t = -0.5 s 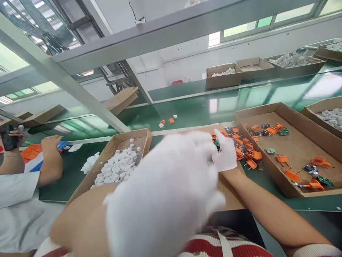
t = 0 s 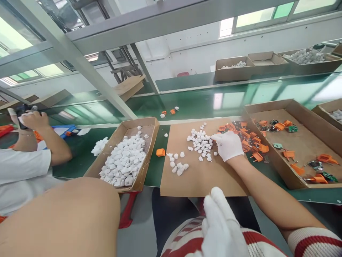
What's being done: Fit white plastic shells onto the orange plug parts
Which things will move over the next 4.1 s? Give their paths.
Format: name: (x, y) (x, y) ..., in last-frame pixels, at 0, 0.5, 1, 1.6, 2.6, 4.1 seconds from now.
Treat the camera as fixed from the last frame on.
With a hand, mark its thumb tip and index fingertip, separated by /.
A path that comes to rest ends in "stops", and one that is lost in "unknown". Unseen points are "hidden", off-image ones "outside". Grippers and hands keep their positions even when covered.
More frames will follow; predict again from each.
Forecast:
right hand: (219, 144)/(214, 141) (217, 148)/(216, 148) (209, 145)/(204, 141) (211, 142)/(209, 146) (212, 144)/(209, 140) (219, 137)/(217, 136)

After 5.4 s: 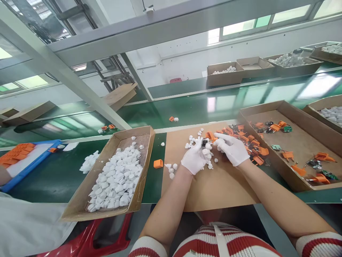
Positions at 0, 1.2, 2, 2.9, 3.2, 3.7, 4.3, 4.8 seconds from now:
orange plug with circuit board: (205, 143) (203, 139) (202, 139) (206, 143) (206, 143) (207, 144) (207, 144) (212, 146)
left hand: (203, 140)/(206, 143) (200, 137)/(202, 140) (201, 138)/(203, 138) (208, 144)/(211, 143) (209, 143)/(212, 144) (212, 146)/(215, 148) (208, 144)/(213, 144) (213, 149)/(214, 144)
right hand: (215, 140)/(214, 134) (220, 135)/(219, 130) (219, 135)/(216, 132) (208, 152)/(207, 133) (209, 151)/(204, 134) (214, 147)/(206, 140) (212, 144)/(207, 137) (216, 144)/(210, 140)

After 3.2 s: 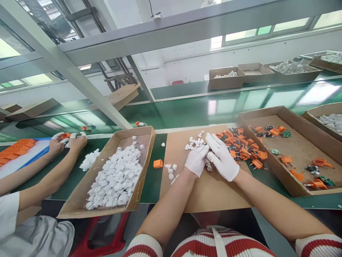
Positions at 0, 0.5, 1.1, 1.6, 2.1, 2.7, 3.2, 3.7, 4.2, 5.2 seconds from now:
left hand: (209, 145)/(212, 147) (212, 148)/(214, 150) (208, 145)/(213, 146) (213, 151)/(213, 146) (212, 149)/(215, 151) (210, 148)/(213, 152) (208, 145)/(216, 143) (211, 149)/(211, 154) (217, 151)/(214, 158) (208, 146)/(214, 148)
right hand: (209, 153)/(205, 136) (213, 149)/(206, 142) (212, 146)/(208, 139) (216, 146)/(210, 142) (212, 148)/(206, 142) (213, 152)/(204, 139) (202, 157)/(212, 134) (205, 154)/(204, 145) (208, 154)/(204, 148) (215, 148)/(208, 142)

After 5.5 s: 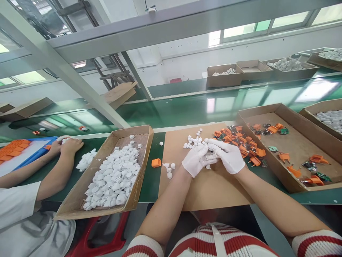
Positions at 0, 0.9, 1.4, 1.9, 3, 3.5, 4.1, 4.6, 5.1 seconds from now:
orange plug with circuit board: hidden hidden hidden hidden hidden (197, 134) (184, 119) (173, 124) (173, 124)
left hand: (208, 146)/(213, 146) (211, 148)/(215, 148) (211, 148)/(214, 148) (206, 145)/(208, 150) (207, 144)/(210, 145) (191, 131)/(188, 130) (182, 117)/(179, 118) (175, 168)/(173, 165) (211, 146)/(213, 152)
right hand: (212, 147)/(206, 139) (213, 148)/(209, 135) (212, 151)/(205, 141) (208, 153)/(202, 140) (206, 151)/(206, 137) (212, 160)/(215, 159) (209, 149)/(206, 147) (207, 154)/(204, 149) (210, 148)/(205, 150)

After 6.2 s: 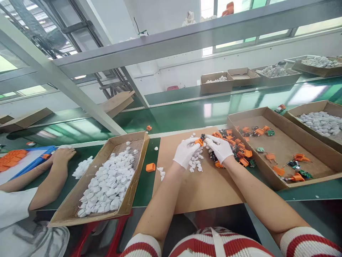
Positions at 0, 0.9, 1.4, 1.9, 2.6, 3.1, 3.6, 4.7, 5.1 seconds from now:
orange plug with circuit board: (200, 141) (193, 143) (193, 142) (193, 141) hidden hidden (201, 146) (203, 147) (200, 147)
left hand: (202, 145)/(201, 140) (194, 142)/(193, 140) unknown

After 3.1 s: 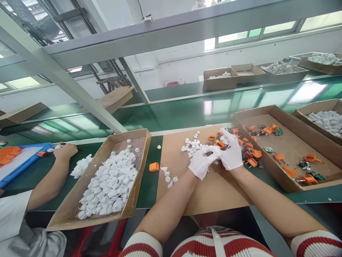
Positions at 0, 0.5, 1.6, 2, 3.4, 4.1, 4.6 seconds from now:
left hand: (221, 153)/(219, 155) (206, 142)/(209, 139) (210, 145)/(213, 141) (205, 144)/(207, 140) (209, 146)/(210, 143) (208, 146)/(209, 148) (208, 144)/(213, 145)
right hand: (212, 146)/(219, 130) (224, 134)/(227, 125) (215, 145)/(209, 138) (212, 149)/(205, 139) (208, 152)/(208, 139) (210, 151)/(205, 136) (206, 152)/(211, 132)

